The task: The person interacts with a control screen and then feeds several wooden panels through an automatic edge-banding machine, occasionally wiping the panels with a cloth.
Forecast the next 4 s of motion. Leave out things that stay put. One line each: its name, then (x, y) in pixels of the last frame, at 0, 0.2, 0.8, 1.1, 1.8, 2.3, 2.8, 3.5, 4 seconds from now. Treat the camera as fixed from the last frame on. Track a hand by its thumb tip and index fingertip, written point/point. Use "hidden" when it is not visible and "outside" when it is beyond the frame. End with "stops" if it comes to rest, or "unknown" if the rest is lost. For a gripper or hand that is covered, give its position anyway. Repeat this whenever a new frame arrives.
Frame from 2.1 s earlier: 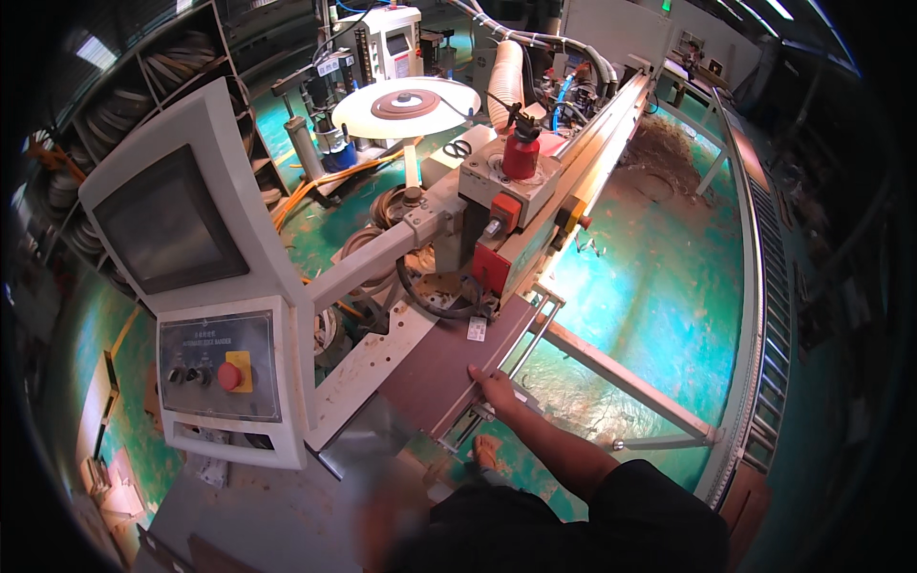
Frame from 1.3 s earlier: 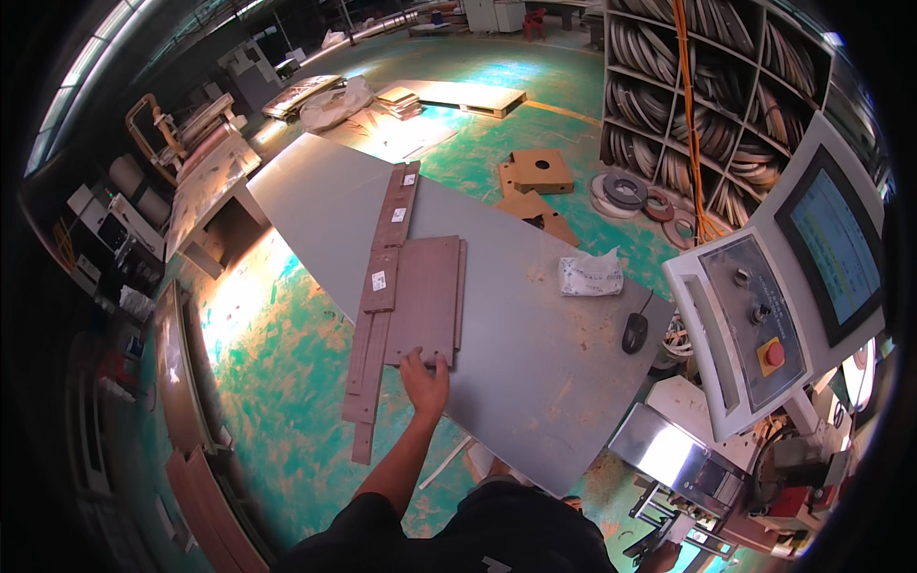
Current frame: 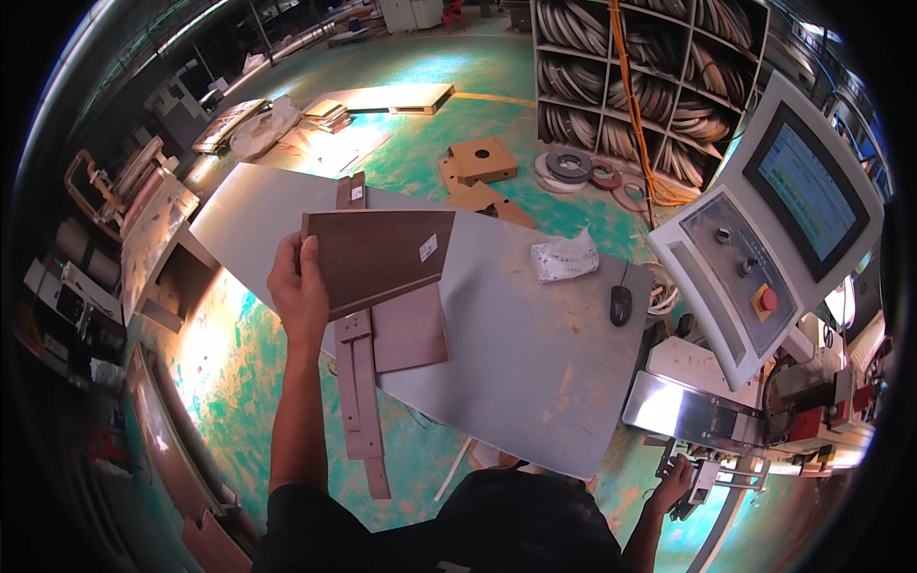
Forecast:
long brown grooved panel: (380, 258) (467, 320) (719, 446) (724, 440) (780, 440) (813, 427) (741, 442) hidden hidden
wide brown wooden panel: (410, 329) (410, 329) (410, 329) (410, 329) (410, 329) (410, 329) (441, 310) (432, 294) (473, 352)
left hand: (313, 243)/(315, 243) (334, 289)/(346, 294) (557, 392)/(554, 384) (560, 424)/(570, 399) (564, 425)/(567, 402) (552, 408)/(555, 387) (471, 366)/(448, 351) (452, 323)/(416, 310) (475, 402)/(445, 366)
right hand: (681, 458)/(675, 457) (640, 448)/(629, 447) (645, 455)/(642, 449) (682, 450)/(676, 446) (657, 438)/(648, 438) (688, 451)/(676, 452) (719, 470)/(727, 460) (716, 495)/(716, 494) (702, 474)/(704, 470)

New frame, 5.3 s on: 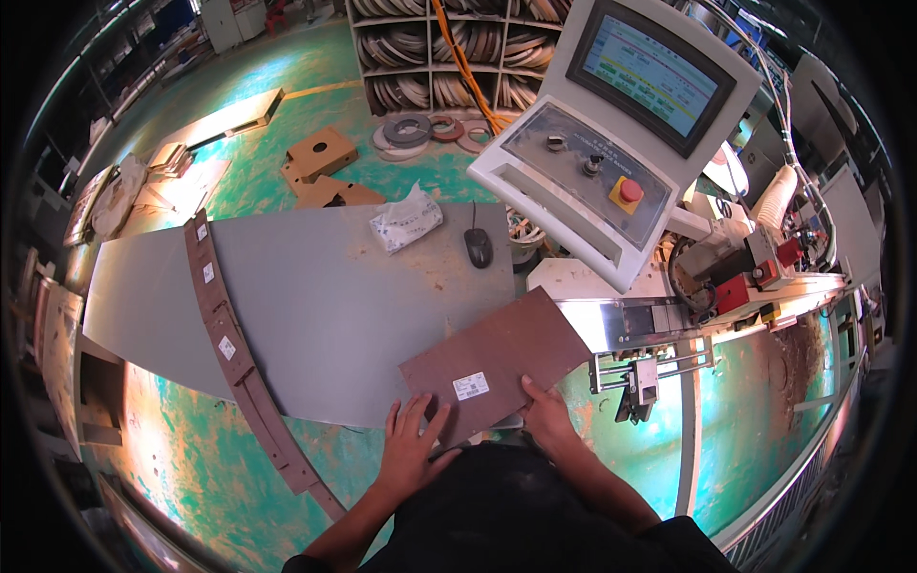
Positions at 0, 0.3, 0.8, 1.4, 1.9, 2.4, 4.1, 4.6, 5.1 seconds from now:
wide brown wooden panel: (494, 365) (581, 362) (615, 345) (637, 391) (660, 377) (641, 344) hidden hidden hidden
small brown board with drilled holes: (226, 348) (226, 348) (226, 348) (226, 348) (226, 348) (226, 348) (228, 347) (275, 335) (450, 366)
left hand: (453, 449)/(448, 408) (447, 431)/(441, 396) (455, 408)/(452, 383) (548, 391)/(552, 333) (621, 335)/(602, 338) (532, 376)/(532, 354) (263, 368)/(234, 371) (300, 369)/(255, 348) (435, 414)/(408, 361)
right hand: (528, 380)/(524, 368) (594, 382)/(590, 372) (583, 375)/(573, 377) (647, 417)/(624, 414) (616, 430)/(602, 421) (591, 378)/(581, 380) (653, 350)/(665, 345) (627, 409)/(625, 405) (487, 366)/(478, 354)

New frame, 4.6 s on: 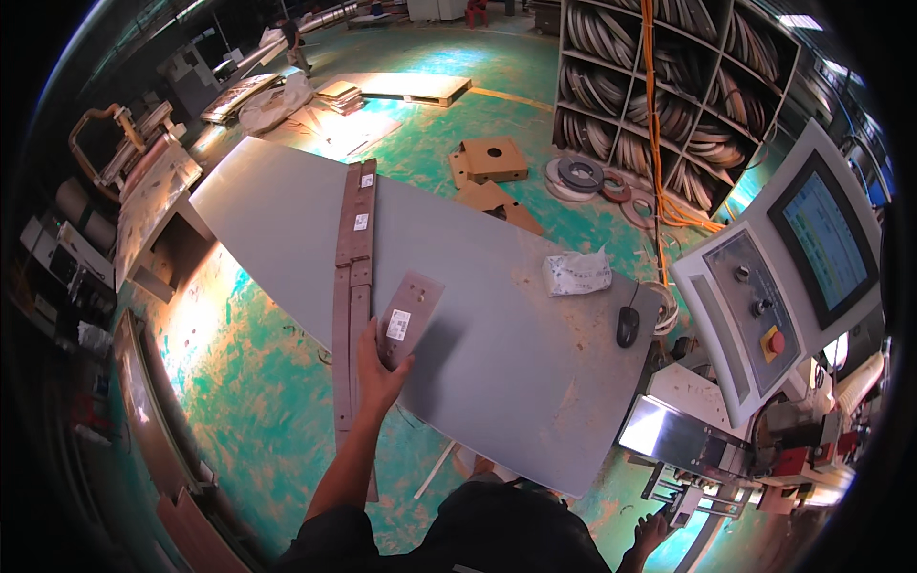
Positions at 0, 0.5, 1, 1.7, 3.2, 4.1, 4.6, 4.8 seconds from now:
small brown board with drilled holes: (404, 321) (577, 428) (614, 445) (615, 462) (567, 410) stops
white tissue: hidden hidden hidden hidden (569, 238) (549, 495) (534, 500) (545, 498)
left hand: (410, 360)/(375, 322) (525, 459)/(535, 406) (545, 470)/(561, 407) (549, 481)/(587, 427) (575, 239)/(570, 225) (562, 490)/(569, 488) (555, 496)/(539, 508) (548, 499)/(532, 512)
right hand: (657, 516)/(657, 512) (594, 437)/(589, 422) (623, 460)/(620, 450) (678, 471)/(666, 456) (605, 486)/(603, 480) (563, 495)/(569, 479) (550, 510)/(558, 499) (546, 514)/(551, 509)

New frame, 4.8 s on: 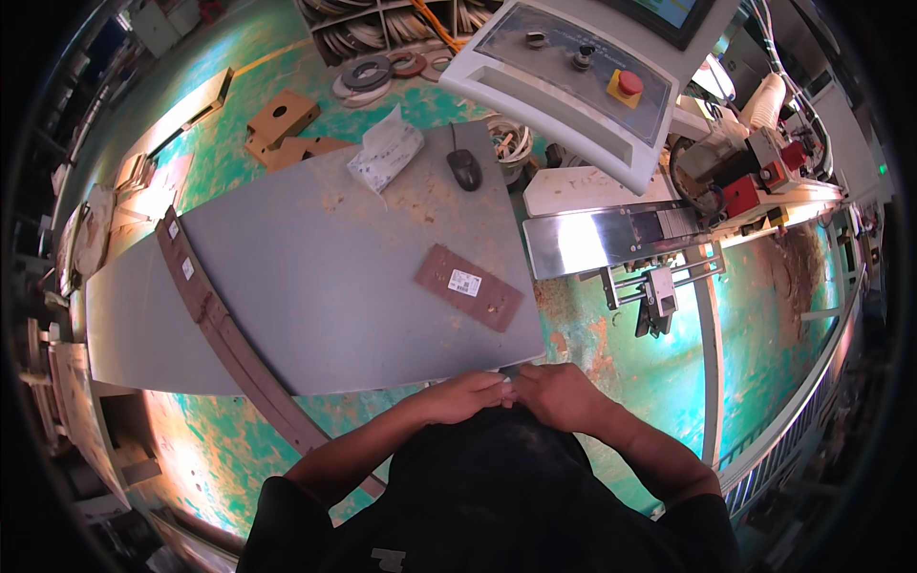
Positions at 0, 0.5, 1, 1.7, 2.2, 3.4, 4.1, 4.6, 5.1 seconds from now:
white tissue: (507, 384) (483, 382) (493, 379) (477, 389) (473, 384) (466, 412) (428, 381) (438, 393) (430, 382)
left hand: (510, 384)/(508, 403) (483, 349)/(492, 375) (503, 369)/(506, 380) (481, 356)/(495, 371) (477, 347)/(491, 361) (489, 386)/(485, 402) (397, 343)/(416, 364) (411, 359)/(428, 376) (402, 348)/(422, 366)
right hand: (519, 399)/(522, 391) (527, 351)/(516, 365) (516, 371)/(509, 355) (509, 309)/(506, 305) (507, 324)/(502, 311) (485, 403)/(489, 387) (453, 274)/(451, 280) (447, 269)/(448, 262) (452, 274)/(450, 270)

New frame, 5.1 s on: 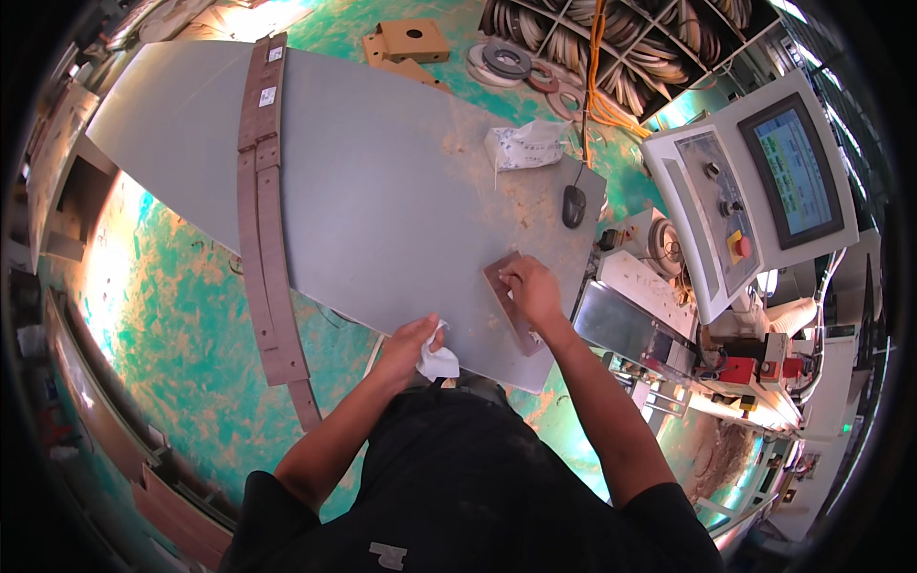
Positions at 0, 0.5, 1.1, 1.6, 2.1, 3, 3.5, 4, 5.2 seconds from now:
small brown board with drilled holes: (513, 302) (513, 302) (514, 305) (608, 339) (634, 327) (672, 352) hidden hidden hidden
white tissue: (437, 358) (442, 358) (486, 349) (469, 347) (448, 354) (522, 360) (580, 371) (753, 251) (741, 226)
narrow brown wooden strip: (274, 275) (274, 275) (274, 275) (274, 275) (274, 275) (274, 275) (274, 275) (274, 275) (438, 298)
left hand: (433, 313)/(438, 340) (441, 316)/(445, 342) (503, 322)/(497, 311) (494, 331)/(497, 326) (476, 339)/(482, 340) (558, 343)/(555, 347) (589, 362)/(581, 365) (570, 338)/(571, 329) (388, 365)/(394, 334)
right hand: (509, 280)/(509, 275) (505, 274)/(510, 274) (525, 313)/(538, 304) (615, 348)/(606, 350) (595, 330)/(623, 342) (648, 351)/(669, 357) (619, 392)/(631, 370) (756, 266)/(765, 252) (574, 327)/(570, 309)

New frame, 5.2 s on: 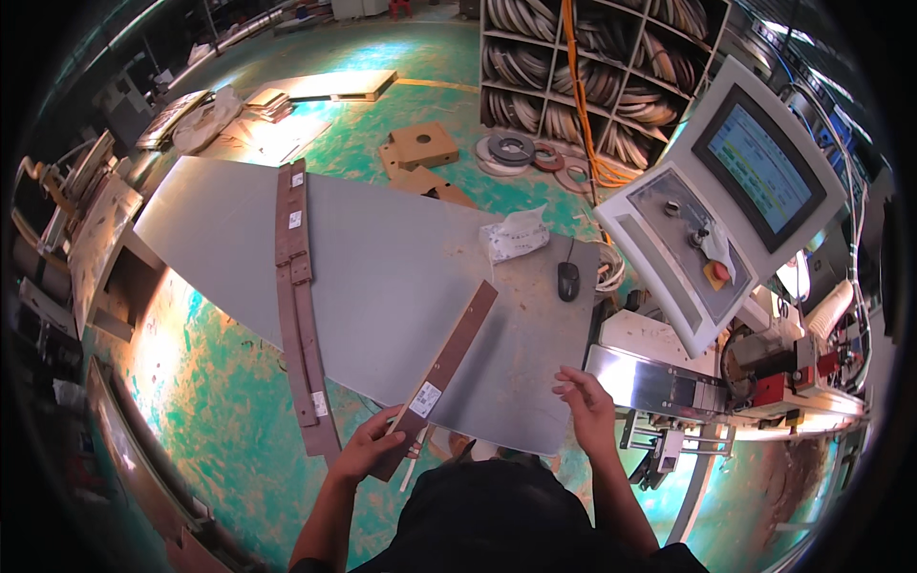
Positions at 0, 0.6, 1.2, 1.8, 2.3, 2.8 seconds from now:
narrow brown wooden strip: (437, 377) (625, 395) (664, 370) (682, 372) (708, 379) (728, 390)
left hand: (404, 435)/(412, 412) (526, 407)/(537, 385) (577, 363)/(583, 341) (605, 375)/(602, 357) (654, 385)/(656, 368) (692, 397)/(688, 384)
right hand: (567, 389)/(564, 374) (619, 395)/(615, 395) (644, 372)/(631, 386) (669, 380)/(660, 389) (697, 396)/(686, 404) (651, 441)/(642, 452)

